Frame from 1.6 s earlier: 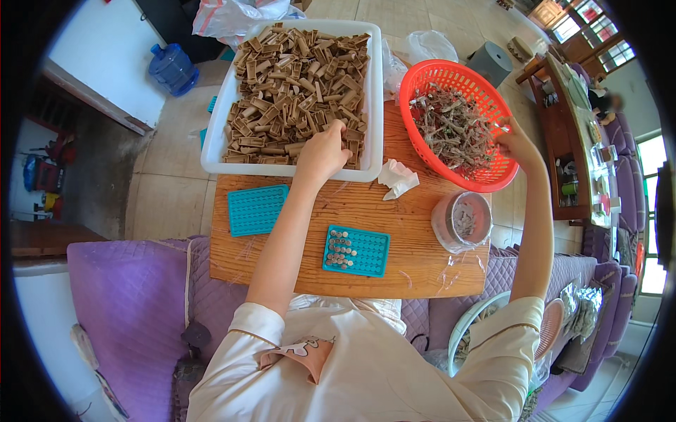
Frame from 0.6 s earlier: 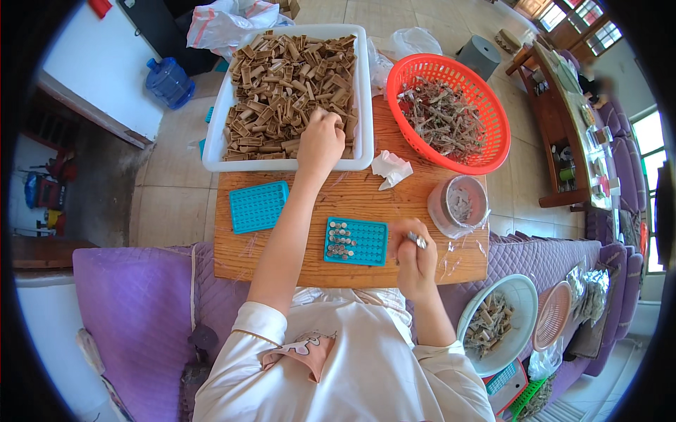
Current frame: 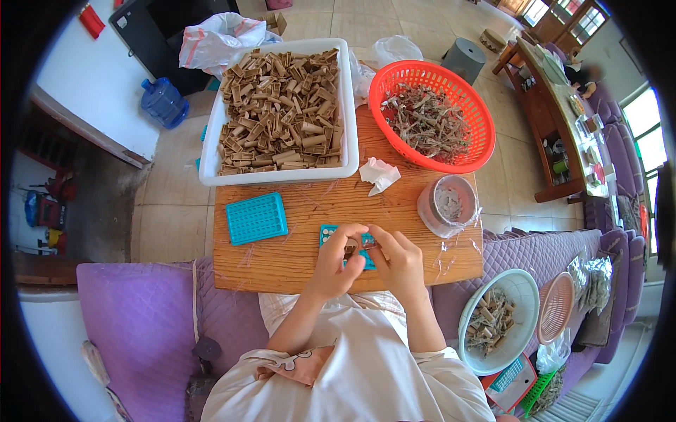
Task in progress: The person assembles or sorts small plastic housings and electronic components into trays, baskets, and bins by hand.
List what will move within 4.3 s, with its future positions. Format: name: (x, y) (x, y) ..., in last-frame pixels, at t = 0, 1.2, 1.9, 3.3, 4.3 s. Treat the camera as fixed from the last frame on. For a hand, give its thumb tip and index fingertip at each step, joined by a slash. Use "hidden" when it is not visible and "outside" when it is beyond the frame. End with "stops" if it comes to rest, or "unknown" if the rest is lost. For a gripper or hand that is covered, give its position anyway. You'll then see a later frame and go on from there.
small wired LED component: (369, 246) (370, 240) (365, 246) (355, 250) (342, 249)
left hand: (362, 250)/(363, 235) (342, 230)/(346, 220) (362, 255)/(356, 226) (342, 236)/(351, 225) (343, 252)/(343, 236)
right hand: (377, 247)/(374, 228) (379, 245)/(382, 233) (371, 250)/(375, 249) (365, 260)/(370, 248) (344, 257)/(350, 248)

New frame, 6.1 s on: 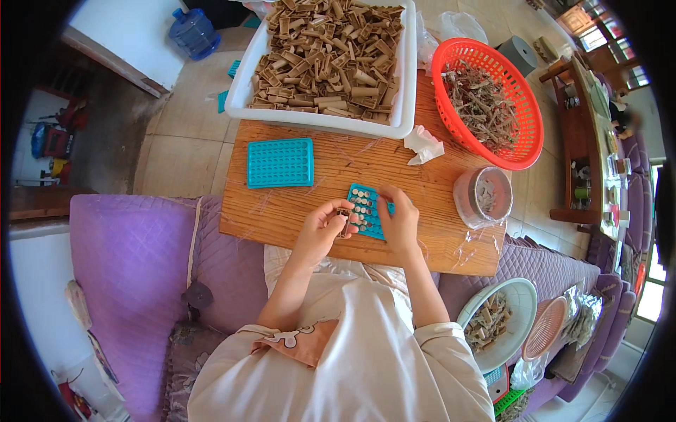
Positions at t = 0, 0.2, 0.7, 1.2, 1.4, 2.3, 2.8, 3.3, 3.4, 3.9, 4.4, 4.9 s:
brown plastic housing half: (343, 220) (338, 219) (342, 219) (337, 220) (332, 221) (355, 225) (367, 230) (347, 217) (353, 216) (353, 216) (359, 208) (371, 214)
small wired LED component: (343, 217) (338, 216) (342, 216) hidden hidden hidden hidden hidden hidden hidden (362, 214) hidden
brown plastic housing cover: hidden hidden hidden hidden hidden hidden hidden hidden hidden (389, 63) (419, 185) (381, 217)
left hand: (345, 217)/(353, 208) (338, 215)/(346, 205) (344, 219)/(348, 200) (338, 215)/(345, 205) (332, 215)/(339, 206) (357, 233)/(362, 214) (369, 239)/(371, 222) (353, 221)/(358, 209) (356, 222)/(361, 207) (359, 220)/(365, 207) (349, 200)/(357, 182) (374, 225)/(373, 197)
right hand: (377, 204)/(378, 196) (369, 197)/(366, 188) (364, 206)/(367, 196) (369, 212)/(369, 205) (373, 205)/(373, 198) (365, 230)/(369, 227) (375, 233)/(376, 213) (368, 121)/(371, 106) (366, 88)/(370, 78) (391, 65)/(384, 58) (419, 200)/(407, 177) (377, 235)/(385, 216)

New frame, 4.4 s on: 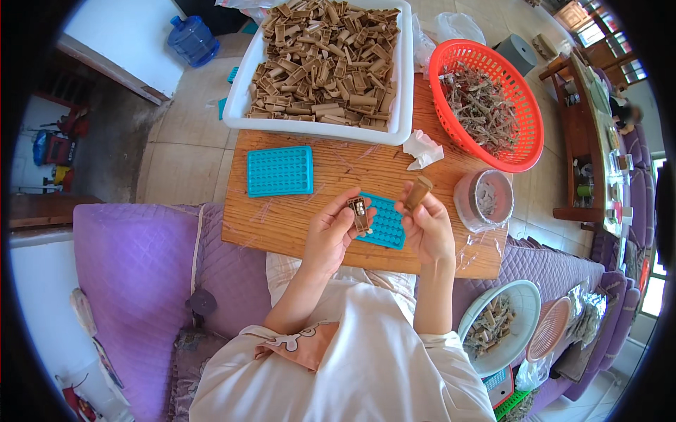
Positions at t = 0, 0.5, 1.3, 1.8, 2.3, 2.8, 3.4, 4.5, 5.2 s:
brown plastic housing half: (359, 215) (370, 222) (375, 228) (360, 224) (334, 207) (349, 216) (342, 218) (370, 255) (380, 258)
brown plastic housing cover: (418, 192) (381, 224) (382, 228) (365, 224) (339, 208) (354, 218) (347, 221) (376, 254) (384, 257)
left hand: (349, 208)/(357, 190) (373, 233)/(372, 205) (389, 237)/(386, 215) (369, 226)/(371, 214) (333, 211)/(343, 193) (350, 223)/(359, 206) (343, 224)/(352, 207) (372, 253)/(389, 242) (380, 254)/(392, 243)
right hand: (419, 207)/(406, 183) (377, 243)/(384, 223) (371, 242)/(371, 231) (387, 269)/(382, 247) (489, 203)/(487, 195) (483, 201)/(484, 198) (496, 192)/(494, 190) (393, 261)/(393, 249) (387, 263)/(387, 248)

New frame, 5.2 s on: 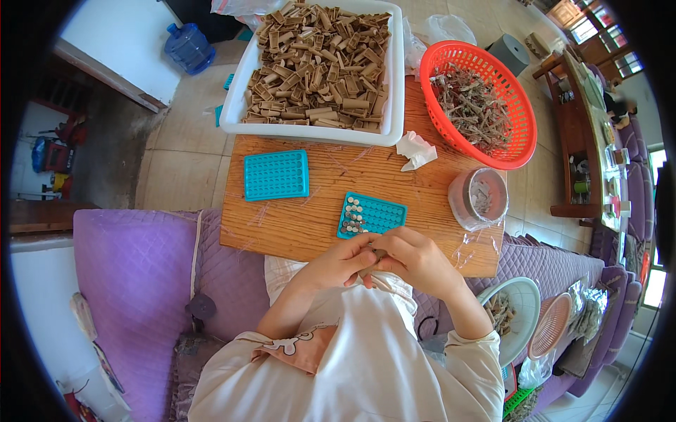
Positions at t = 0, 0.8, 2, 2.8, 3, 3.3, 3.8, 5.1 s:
brown plastic housing half: hidden hidden (352, 65) (359, 223) (352, 218) (350, 219) (371, 216) (369, 205)
small wired LED component: hidden hidden (507, 113) (383, 212) (376, 210) (374, 213) (392, 219) (374, 208)
left hand: (375, 252)/(387, 242) (367, 93)/(353, 84) (357, 70)/(354, 59) (383, 221)/(383, 202) (373, 217)/(378, 207) (373, 220)/(371, 206) (388, 223)/(384, 204) (373, 214)/(373, 191)
right hand: (382, 262)/(382, 247) (502, 289)/(510, 275) (513, 115)/(509, 106) (390, 218)/(396, 200) (382, 221)/(392, 201) (382, 225)/(393, 203) (397, 225)/(401, 219) (383, 221)/(381, 217)

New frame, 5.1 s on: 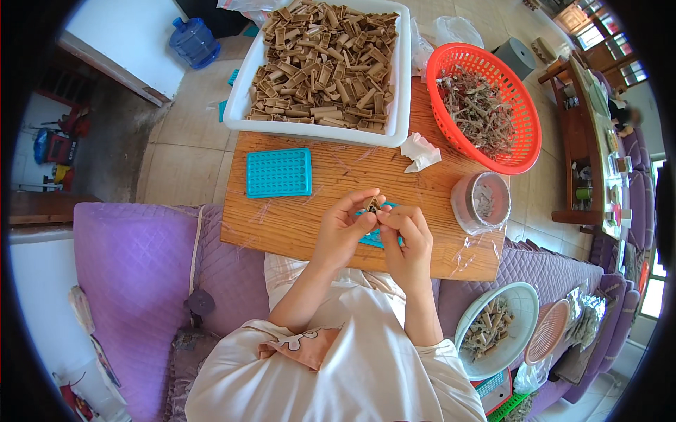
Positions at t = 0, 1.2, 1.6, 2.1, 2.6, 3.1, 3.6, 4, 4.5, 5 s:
brown plastic housing half: (372, 207) (363, 204) (367, 218) (345, 216) (340, 225) (352, 232) (343, 230) (343, 229) (352, 232) (316, 217)
small wired LED component: (377, 210) (364, 206) (357, 215) (349, 225) (343, 234) hidden hidden hidden hidden (320, 226)
left hand: (376, 216)/(377, 192) (349, 197)/(364, 188) (372, 221)/(369, 201) (347, 212)/(350, 196) (342, 223)/(346, 205) (354, 241)/(358, 218) (344, 226)/(350, 213) (345, 233)/(350, 216) (353, 240)/(360, 221) (313, 208)/(323, 201)
right hand: (385, 223)/(384, 219) (384, 225)/(384, 199) (371, 224)/(379, 209) (369, 223)/(373, 214) (369, 225)/(367, 215) (360, 235)/(365, 231) (375, 234)/(379, 225) (374, 233)/(377, 230) (361, 236)/(364, 237) (368, 213)/(374, 200)

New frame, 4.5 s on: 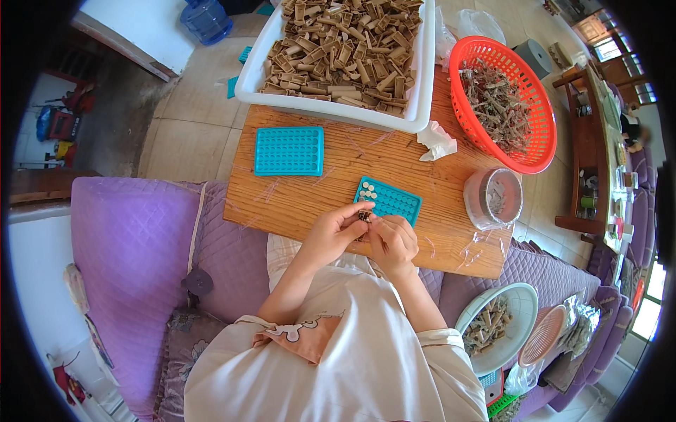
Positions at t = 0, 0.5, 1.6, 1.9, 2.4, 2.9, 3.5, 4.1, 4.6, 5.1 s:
brown plastic housing half: (363, 217) (326, 199) (349, 215) (355, 224) (335, 208) (333, 218) (334, 210) (335, 204) (352, 201) (359, 202)
small wired LED component: hidden (330, 208) hidden hidden hidden hidden hidden hidden (359, 210) hidden
brown plastic housing cover: hidden hidden hidden hidden hidden hidden (415, 95) (420, 131) (381, 202) (376, 204)
left hand: (364, 225)/(371, 206) (325, 189)/(334, 182) (352, 219)/(359, 202) (356, 229)/(362, 216) (340, 211)/(347, 201) (336, 216)/(343, 205) (339, 215)/(343, 200) (341, 210)/(341, 191) (337, 198)/(343, 173) (363, 216)/(360, 184)
right hand: (373, 222)/(377, 223) (380, 198)/(387, 185) (361, 218)/(362, 214) (365, 227)/(368, 216) (352, 204)/(352, 188) (398, 97)/(395, 95) (412, 97)/(419, 90) (427, 141)/(431, 126) (382, 213)/(383, 193) (374, 220)/(381, 195)

